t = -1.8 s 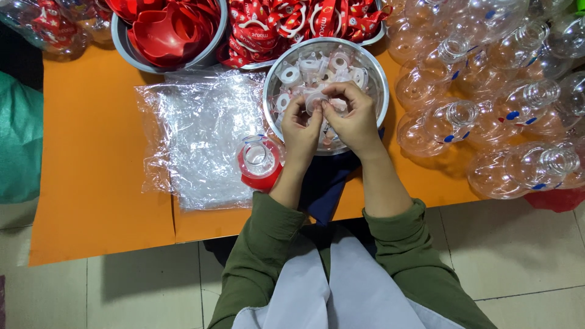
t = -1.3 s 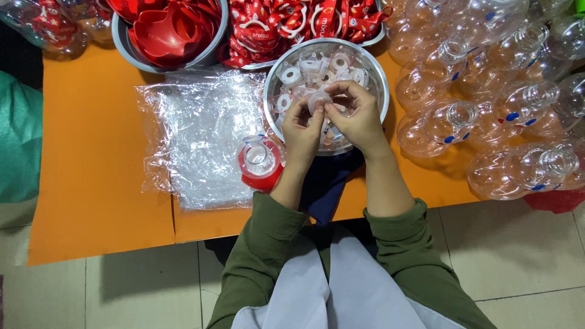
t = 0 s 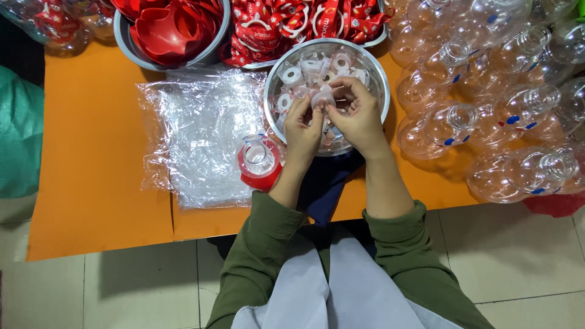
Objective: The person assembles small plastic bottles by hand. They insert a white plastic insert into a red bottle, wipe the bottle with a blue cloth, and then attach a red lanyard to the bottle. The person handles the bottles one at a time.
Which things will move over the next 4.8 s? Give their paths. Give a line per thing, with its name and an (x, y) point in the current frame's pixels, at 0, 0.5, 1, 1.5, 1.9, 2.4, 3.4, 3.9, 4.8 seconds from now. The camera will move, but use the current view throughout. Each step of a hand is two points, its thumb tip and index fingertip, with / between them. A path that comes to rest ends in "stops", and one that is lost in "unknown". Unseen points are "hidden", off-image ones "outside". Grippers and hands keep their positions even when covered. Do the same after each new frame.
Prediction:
translucent white plastic cap insert: (322, 99) (323, 100) (321, 100) (314, 98) (303, 107) (306, 112) (270, 153) (254, 158) (255, 159)
left hand: (318, 107)/(313, 89) (318, 107)/(312, 90) (319, 106)/(313, 90) (310, 103)/(306, 85) (301, 104)/(294, 78) (306, 107)/(314, 89) (247, 182)/(227, 155) (271, 156)/(253, 144) (275, 158)/(255, 145)
right hand: (326, 105)/(331, 82) (321, 101)/(322, 84) (319, 101)/(322, 85) (319, 111)/(323, 74) (305, 137)/(310, 82) (296, 132)/(314, 91) (265, 168)/(267, 132) (253, 165)/(244, 145) (252, 167)/(243, 145)

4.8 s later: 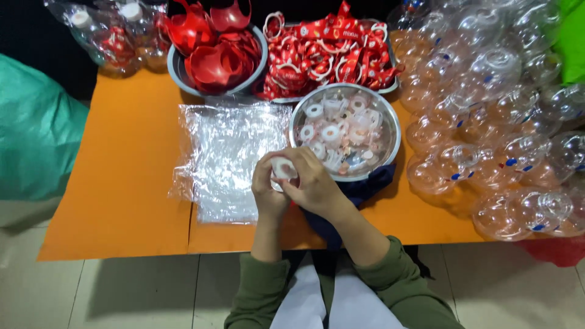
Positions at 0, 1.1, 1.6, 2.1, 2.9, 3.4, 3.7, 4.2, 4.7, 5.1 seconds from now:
translucent white plastic cap insert: (283, 168) (280, 172) (281, 167) (279, 166) (292, 150) (316, 160) (297, 161) (290, 163) (278, 165) (278, 166)
right hand: (279, 175)/(276, 154) (283, 179)/(269, 161) (277, 176)/(279, 153) (273, 176)/(277, 157) (289, 164)/(290, 140) (321, 177)/(311, 141) (293, 177)/(296, 142) (286, 175)/(288, 146) (272, 177)/(276, 145) (277, 177)/(271, 148)

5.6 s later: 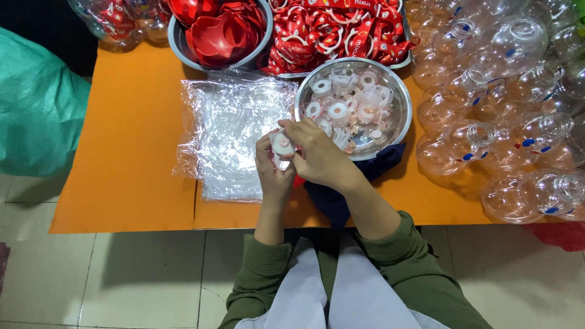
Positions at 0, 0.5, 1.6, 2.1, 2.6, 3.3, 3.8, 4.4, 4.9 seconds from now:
translucent white plastic cap insert: (283, 143) (299, 134) (357, 98) (353, 93) (355, 100) (339, 103) (337, 110) (343, 103) (336, 101)
left hand: (295, 153)/(279, 142) (303, 159)/(276, 136) (346, 107)/(353, 83) (346, 102)/(342, 86) (350, 106)/(342, 97) (339, 100)/(325, 93) (342, 102)/(344, 97) (342, 103)/(341, 86) (332, 102)/(330, 87)
right hand: (283, 154)/(276, 124) (290, 151)/(298, 114) (346, 114)/(354, 97) (357, 96)/(354, 101) (356, 95)/(354, 102) (360, 100)/(362, 95) (350, 138)/(343, 128) (358, 107)/(356, 97) (359, 165)/(382, 154)

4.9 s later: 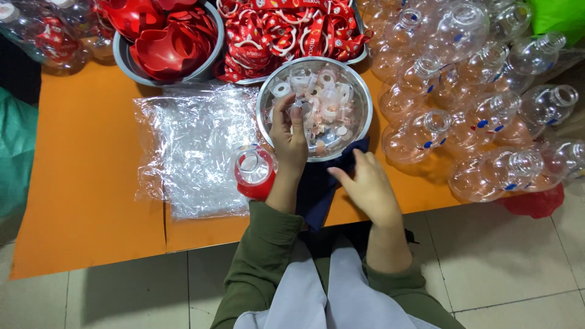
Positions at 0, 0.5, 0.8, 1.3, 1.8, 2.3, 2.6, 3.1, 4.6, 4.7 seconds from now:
translucent white plastic cap insert: (298, 108) (300, 110) (301, 111) (300, 110) (295, 107) (295, 114) (300, 119) (301, 118) (297, 110) (297, 111)
dark blue cloth: (317, 187) (317, 194) (318, 168) (343, 153) (317, 155) (312, 162) (323, 159) (322, 162) (314, 152) (313, 153)
left hand: (294, 109)/(291, 95) (294, 112)/(293, 98) (292, 111)/(291, 98) (288, 110)/(290, 97) (284, 112)/(285, 97) (272, 118)/(285, 115) (285, 118)/(293, 117) (293, 121)/(297, 118) (293, 120)/(289, 111) (293, 120)/(288, 112)
right hand: (332, 168)/(353, 153) (322, 184)/(334, 184) (324, 150)/(340, 162) (323, 122)/(332, 120) (309, 125)/(306, 112) (310, 131)/(294, 120) (314, 129)/(303, 118) (302, 127)/(299, 124) (315, 121)/(302, 106) (314, 120)/(302, 106)

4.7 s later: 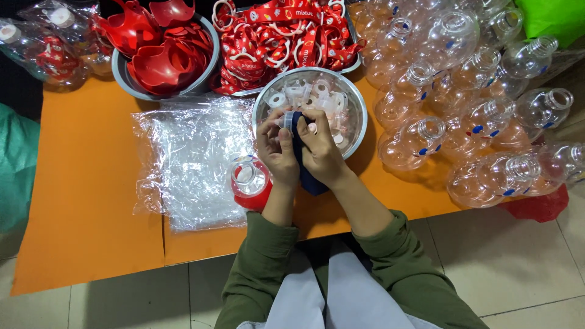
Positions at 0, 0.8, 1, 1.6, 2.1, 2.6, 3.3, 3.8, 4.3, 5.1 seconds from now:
translucent white plastic cap insert: (287, 122) (288, 117) (291, 120) (292, 126) (284, 119) (278, 126) (279, 126) (280, 122) (275, 123) (273, 127)
dark blue cloth: (304, 163) (316, 149) (304, 155) (308, 158) (300, 159) (299, 158) (298, 160) (297, 161) (295, 162) (290, 155)
left hand: (283, 131)/(278, 123) (281, 126)/(279, 106) (281, 130)/(290, 112) (285, 130)/(295, 113) (270, 131)/(278, 114) (272, 128)/(279, 112) (265, 128)/(277, 117) (267, 125)/(272, 109) (270, 124)/(272, 114) (266, 126)/(274, 119)
right hand: (305, 130)/(291, 117) (322, 125)/(317, 113) (300, 139)/(293, 131) (309, 128)/(297, 122) (291, 141)/(282, 129) (299, 133)/(292, 122) (301, 131)/(291, 121) (301, 132)/(289, 122) (296, 133)/(286, 127) (293, 136)/(283, 127)

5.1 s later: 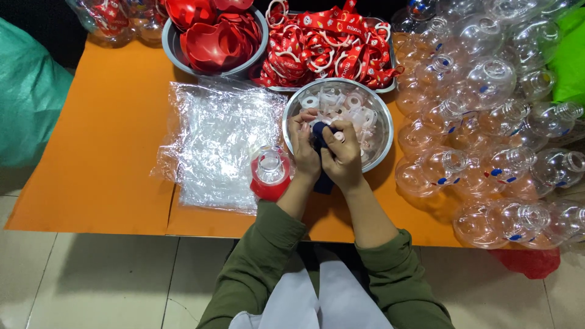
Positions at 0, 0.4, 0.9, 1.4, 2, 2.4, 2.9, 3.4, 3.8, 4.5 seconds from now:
dark blue cloth: (321, 157) (320, 159) (322, 159) (326, 155) (324, 158) (331, 155) (327, 163) (325, 167) (330, 174) (329, 170)
left hand: (304, 124)/(313, 120) (297, 129)/(306, 119) (294, 124)/(305, 112) (304, 124)/(317, 106) (302, 135)/(300, 122) (306, 135)/(296, 119) (289, 127)/(301, 117) (280, 127)/(310, 123) (285, 124)/(318, 127) (292, 121)/(324, 126)
right hand: (327, 140)/(322, 128) (326, 141)/(320, 130) (332, 138)/(324, 126) (334, 134)/(333, 122) (334, 136)/(326, 126) (343, 136)/(339, 123) (329, 142)/(324, 135) (326, 144)/(318, 136) (328, 146)/(319, 143) (325, 147)/(317, 147)

